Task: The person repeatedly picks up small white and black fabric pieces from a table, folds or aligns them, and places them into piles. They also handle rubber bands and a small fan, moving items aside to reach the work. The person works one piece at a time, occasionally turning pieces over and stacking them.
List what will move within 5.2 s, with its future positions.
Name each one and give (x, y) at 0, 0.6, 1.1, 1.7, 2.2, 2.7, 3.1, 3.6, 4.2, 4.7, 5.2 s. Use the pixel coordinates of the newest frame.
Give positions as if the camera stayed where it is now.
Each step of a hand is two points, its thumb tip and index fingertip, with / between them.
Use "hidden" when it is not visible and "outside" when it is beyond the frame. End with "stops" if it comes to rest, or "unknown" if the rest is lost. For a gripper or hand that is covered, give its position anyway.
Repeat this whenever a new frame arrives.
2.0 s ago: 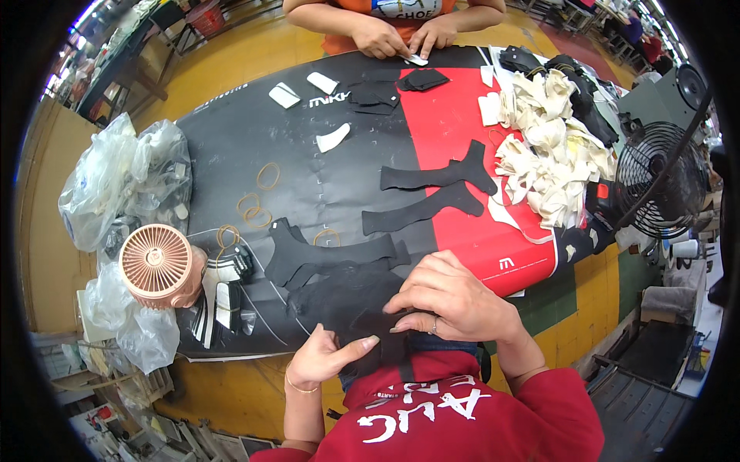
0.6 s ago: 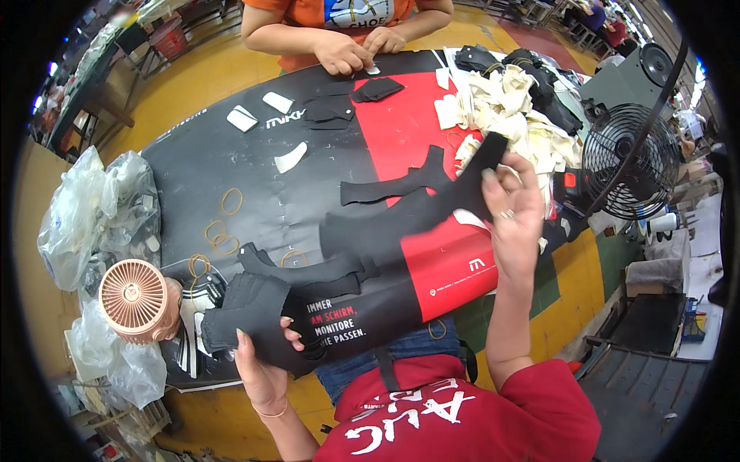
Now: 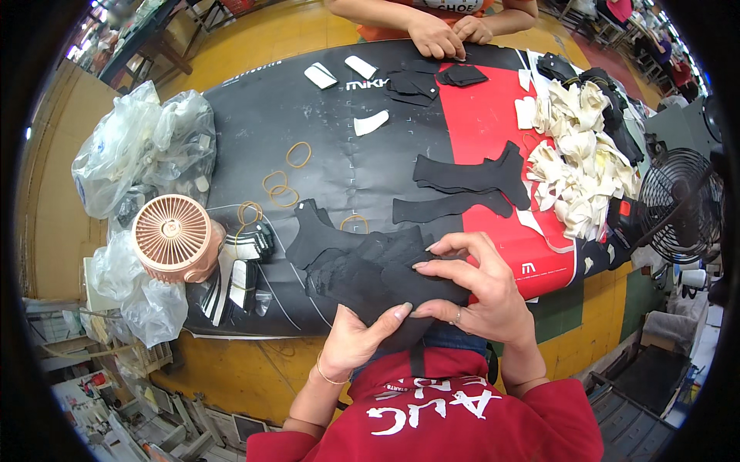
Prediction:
bunch of black fabric pieces: (376, 283) (362, 282) (341, 285) (297, 299) (313, 313) (357, 301) (352, 295) (344, 289) (294, 277) (376, 292) (345, 305)
black fabric piece: hidden (405, 282) (404, 272) (474, 186) (472, 175) (472, 175) (472, 175) (472, 175) hidden hidden hidden
black fabric piece: hidden hidden hidden hidden hidden hidden (413, 291) (399, 297) (476, 196) stops
left hand: (401, 304)/(402, 276) (390, 302)/(393, 280) (379, 297)/(368, 268) (292, 297)/(312, 275) (306, 316)/(323, 282) (359, 304)/(374, 282) (383, 312)/(373, 278) (365, 297)/(360, 270) (285, 285)/(299, 265) (362, 301)/(410, 282) (378, 307)/(382, 278)
right hand: (420, 312)/(428, 267) (410, 314)/(414, 270) (413, 297)/(414, 254) (470, 226)/(471, 222) (367, 251)/(364, 206) (400, 312)/(397, 270) (411, 313)/(412, 275) (426, 307)/(427, 286) (530, 194)/(554, 175) (439, 276)/(454, 219) (418, 287)/(425, 281)

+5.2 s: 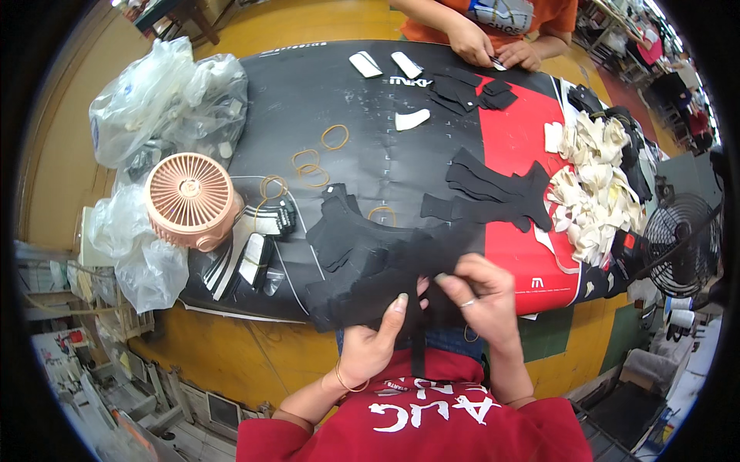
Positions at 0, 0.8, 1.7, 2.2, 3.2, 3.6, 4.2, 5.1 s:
bunch of black fabric pieces: (364, 295) (327, 298) (382, 313) (325, 282) (291, 288) (333, 290) (335, 281) (388, 276)
black fabric piece: (428, 260) (369, 257) (359, 226) (359, 226) hidden hidden hidden hidden
black fabric piece: hidden hidden hidden (471, 275) (518, 191) (499, 187) hidden hidden
black fabric piece: hidden hidden hidden hidden hidden hidden (515, 217) (505, 190)
left hand: (399, 300)/(405, 272) (350, 295)/(360, 267) (407, 331)/(408, 304) (310, 284)/(348, 272) (248, 298)/(290, 260) (314, 296)/(353, 266) (311, 280)/(356, 263) (397, 293)/(405, 264)
right hand: (439, 285)/(445, 281) (400, 283)/(401, 266) (420, 250)/(422, 217) (513, 270)/(524, 229) (521, 221)/(515, 212) (388, 238)/(390, 216) (506, 241)/(517, 211) (412, 303)/(426, 282)

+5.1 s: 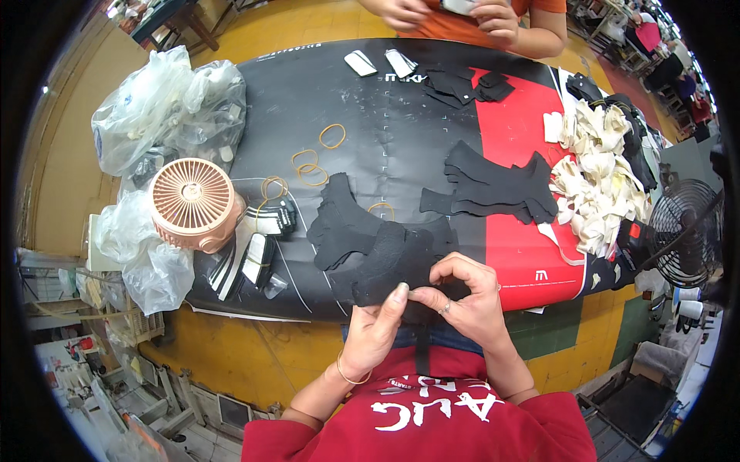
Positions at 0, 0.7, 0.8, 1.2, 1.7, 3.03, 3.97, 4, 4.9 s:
bunch of black fabric pieces: (387, 271) (324, 274) (316, 272) (380, 264) (366, 280) (412, 268) (489, 228) (466, 224) (518, 173)
black fabric piece: hidden (511, 210) (508, 181) (506, 173) (506, 173) hidden hidden hidden hidden
black fabric piece: hidden hidden hidden hidden (395, 250) (493, 170) hidden hidden hidden
left hand: (396, 288)/(405, 260) (349, 277)/(363, 251) (335, 274)/(351, 245) (391, 287)/(406, 256) (382, 285)/(404, 278) (400, 297)/(406, 311) (320, 313)/(268, 261) (317, 309)/(266, 261) (344, 245)/(304, 185)
right hand: (413, 298)/(426, 277) (514, 228)/(512, 218) (528, 213)/(521, 199) (425, 297)/(427, 268) (422, 289)/(425, 262) (411, 286)/(415, 274) (455, 271)/(450, 236) (431, 262)/(429, 230) (365, 256)/(369, 233)

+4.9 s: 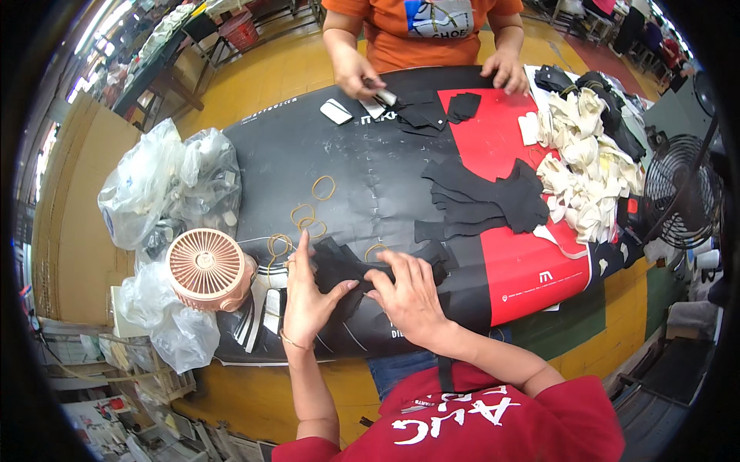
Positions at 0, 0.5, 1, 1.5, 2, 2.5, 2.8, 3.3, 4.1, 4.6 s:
stack of black fabric pieces: (347, 273) (338, 274) (337, 287) (288, 206) (268, 186) (273, 195) stops
left hand: (353, 286)/(306, 237) (350, 292)/(318, 261) (364, 301)/(341, 253) (294, 211)/(237, 128) (253, 187)/(228, 149) (354, 178)/(321, 135) (341, 177)/(304, 160) (372, 179)/(337, 151) (580, 210)/(589, 187) (623, 138)/(620, 135)
right hand: (374, 293)/(373, 271) (376, 295)/(372, 279) (379, 302)/(379, 283) (435, 257)/(447, 223) (527, 229)/(534, 216) (470, 228)/(478, 181) (455, 245)/(457, 201) (457, 222)/(462, 184) (596, 210)/(599, 204) (594, 209)/(594, 206)

